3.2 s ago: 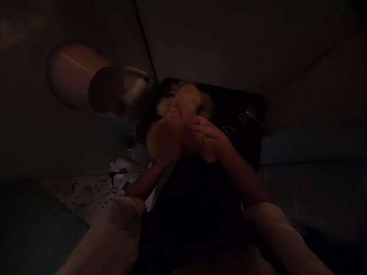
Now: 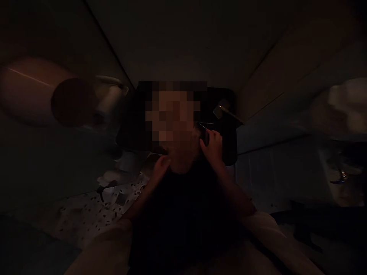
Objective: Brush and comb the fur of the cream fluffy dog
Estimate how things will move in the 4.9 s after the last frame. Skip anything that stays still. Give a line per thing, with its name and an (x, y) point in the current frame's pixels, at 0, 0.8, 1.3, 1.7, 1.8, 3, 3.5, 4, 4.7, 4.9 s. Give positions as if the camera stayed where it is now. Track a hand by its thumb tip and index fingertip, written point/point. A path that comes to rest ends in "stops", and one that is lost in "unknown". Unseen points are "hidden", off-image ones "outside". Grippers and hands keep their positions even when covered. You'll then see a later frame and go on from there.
left hand: (172, 158)/(169, 158) (153, 157)/(152, 155) (196, 163)/(190, 151) (188, 165)/(186, 156) (178, 169)/(181, 164) (172, 164)/(176, 162) (179, 143)/(178, 136) (171, 160)/(173, 162) (178, 141)/(178, 132) (172, 143)/(173, 140)
right hand: (202, 140)/(205, 130) (185, 165)/(178, 159) (198, 157)/(194, 148) (201, 157)/(197, 150) (203, 160)/(200, 153) (199, 179)/(198, 179) (195, 185)/(197, 181) (195, 184)/(197, 181) (220, 146)/(221, 145) (213, 144)/(217, 139)

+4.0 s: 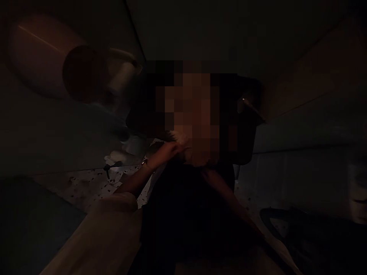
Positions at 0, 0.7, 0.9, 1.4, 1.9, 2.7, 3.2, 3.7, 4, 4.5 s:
grooming rake comb with triangular metal head: (232, 132) (232, 132) (228, 126) (218, 134) (178, 135) (169, 139) (165, 142) (163, 146) (160, 149) (157, 152)
left hand: (179, 149)/(181, 151) (189, 131)/(191, 121) (183, 132)/(184, 129) (166, 144)/(166, 146) (180, 141)/(182, 136) (171, 142)/(170, 140) (166, 146)/(166, 141) (163, 150)/(164, 145) (160, 153)/(160, 150) (157, 157)/(157, 155)
right hand: (199, 176)/(201, 173) (235, 142)/(235, 141) (226, 139)/(232, 134) (214, 144)/(219, 139) (165, 151)/(171, 142) (166, 163)/(169, 157) (175, 157)/(179, 154) (176, 142)/(180, 129) (178, 145)/(184, 129) (180, 146)/(185, 128)

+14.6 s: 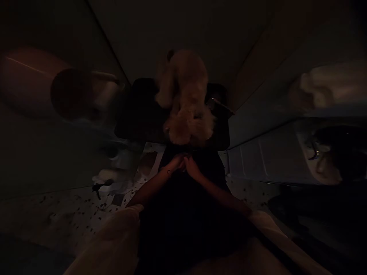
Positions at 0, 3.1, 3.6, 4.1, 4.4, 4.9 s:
cream fluffy dog: (188, 98) hidden hidden hidden (179, 114) (179, 113)
grooming rake comb with triangular metal head: (185, 159) (191, 166) (191, 154) (195, 162) (200, 164) (201, 164)
right hand: (184, 157)/(183, 160) (196, 171)/(197, 177) (195, 162)/(195, 168) (199, 172)/(200, 178) (203, 172)/(203, 171) (207, 169)/(209, 167)

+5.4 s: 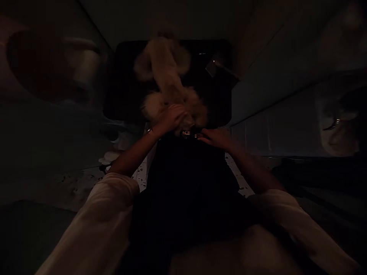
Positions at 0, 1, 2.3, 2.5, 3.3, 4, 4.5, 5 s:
grooming rake comb with triangular metal head: (193, 134) (207, 115) (167, 136) (165, 137) (178, 135) (178, 137) (183, 136) (186, 136)
left hand: (187, 113)/(188, 115) (183, 113)/(186, 115) (192, 109)/(187, 115) (192, 108)/(187, 114) (195, 108)/(188, 115) (195, 106)/(187, 114) (195, 107)/(189, 113) (194, 104)/(186, 112)
right hand: (199, 139)/(202, 135) (215, 123)/(217, 123) (163, 136)/(164, 139) (162, 139)/(161, 142) (165, 140)/(169, 141) (165, 145)/(169, 146) (172, 141)/(175, 144) (186, 139)/(191, 143)

